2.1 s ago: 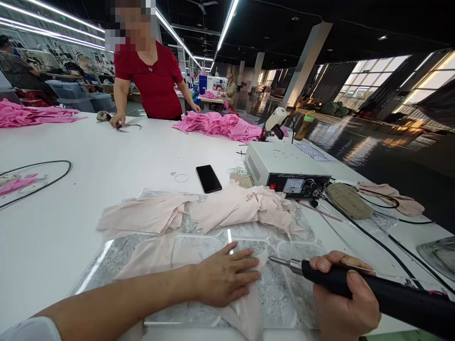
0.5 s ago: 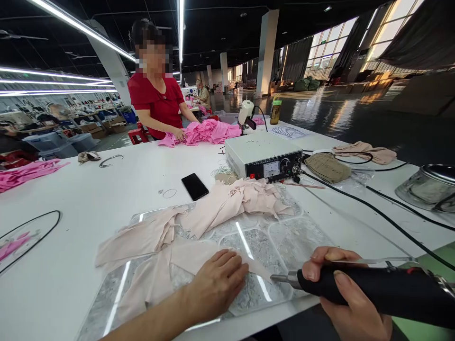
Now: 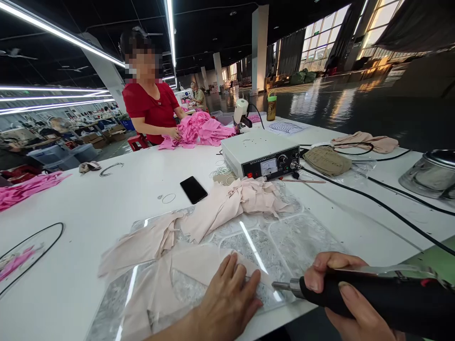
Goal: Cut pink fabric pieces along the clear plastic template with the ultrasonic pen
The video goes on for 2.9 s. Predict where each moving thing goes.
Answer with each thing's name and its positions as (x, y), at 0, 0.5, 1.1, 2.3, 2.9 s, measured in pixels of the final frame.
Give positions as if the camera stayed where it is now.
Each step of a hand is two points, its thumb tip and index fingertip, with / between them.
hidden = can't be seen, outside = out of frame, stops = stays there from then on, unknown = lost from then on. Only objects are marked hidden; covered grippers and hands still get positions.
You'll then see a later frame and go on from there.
black ultrasonic cutting pen: (384, 297) (355, 282) (332, 266) (317, 256) (310, 250)
left hand: (260, 299)/(260, 271) (263, 307)/(264, 276) (267, 310)/(263, 275) stops
right hand: (336, 276)/(333, 274) (332, 270)/(327, 264) (307, 255)/(308, 252) (286, 246)/(290, 248) (277, 241)/(280, 242)

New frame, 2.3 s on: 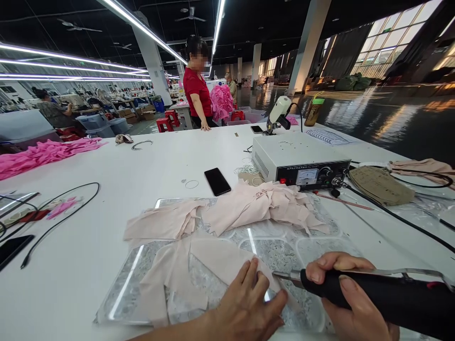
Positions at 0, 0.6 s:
black ultrasonic cutting pen: (384, 296) (374, 287)
right hand: (335, 270)/(340, 275) (324, 261)/(327, 264)

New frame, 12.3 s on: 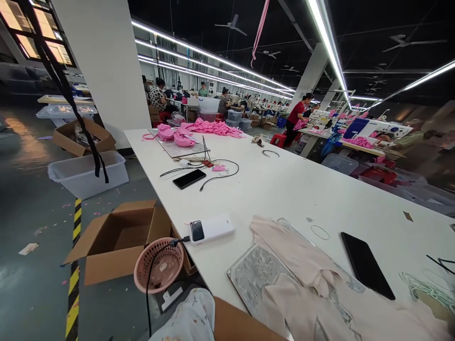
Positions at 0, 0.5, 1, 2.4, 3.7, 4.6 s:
pale pink fabric piece: hidden (315, 318) (339, 330) (347, 333) (339, 328) (335, 326)

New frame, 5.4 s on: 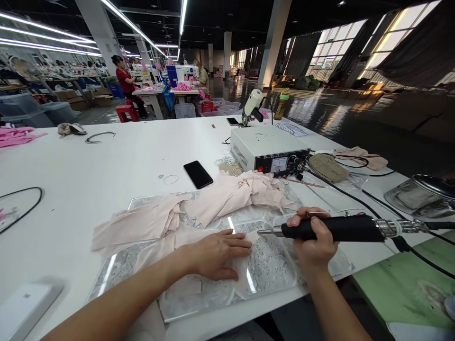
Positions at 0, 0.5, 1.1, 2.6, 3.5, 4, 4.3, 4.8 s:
black ultrasonic cutting pen: (341, 229) (349, 273) (339, 269) (345, 248) (333, 228) (329, 222) (328, 222) (333, 231)
left hand: (239, 283)/(257, 256) (238, 286)/(248, 267) (238, 289)/(246, 267) (252, 278)/(247, 273) (246, 276)/(242, 278) (245, 277)/(244, 278) (247, 278)/(244, 279) (244, 277)/(246, 282)
right hand: (313, 220)/(311, 216) (324, 261)/(314, 252) (318, 258)/(308, 249) (317, 237)/(317, 232) (304, 219)/(302, 215) (300, 213)/(297, 209) (299, 214)/(298, 210) (304, 221)/(300, 217)

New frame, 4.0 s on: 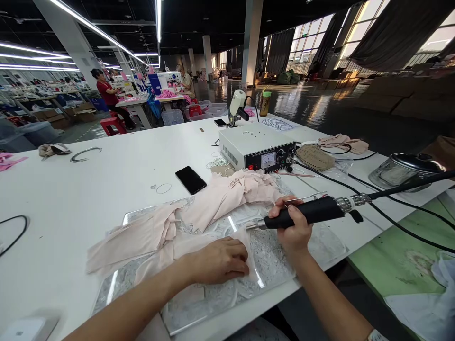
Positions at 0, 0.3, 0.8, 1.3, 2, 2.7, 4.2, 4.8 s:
black ultrasonic cutting pen: (316, 210) (316, 211) (321, 218) (338, 249) (342, 257) (344, 259) (344, 268) (343, 264)
right hand: (289, 206)/(287, 202) (289, 207)/(288, 203) (294, 213)/(290, 209) (312, 245)/(301, 237) (319, 250)/(309, 241) (323, 253)/(311, 244) (320, 260)/(310, 255) (316, 256)/(308, 250)

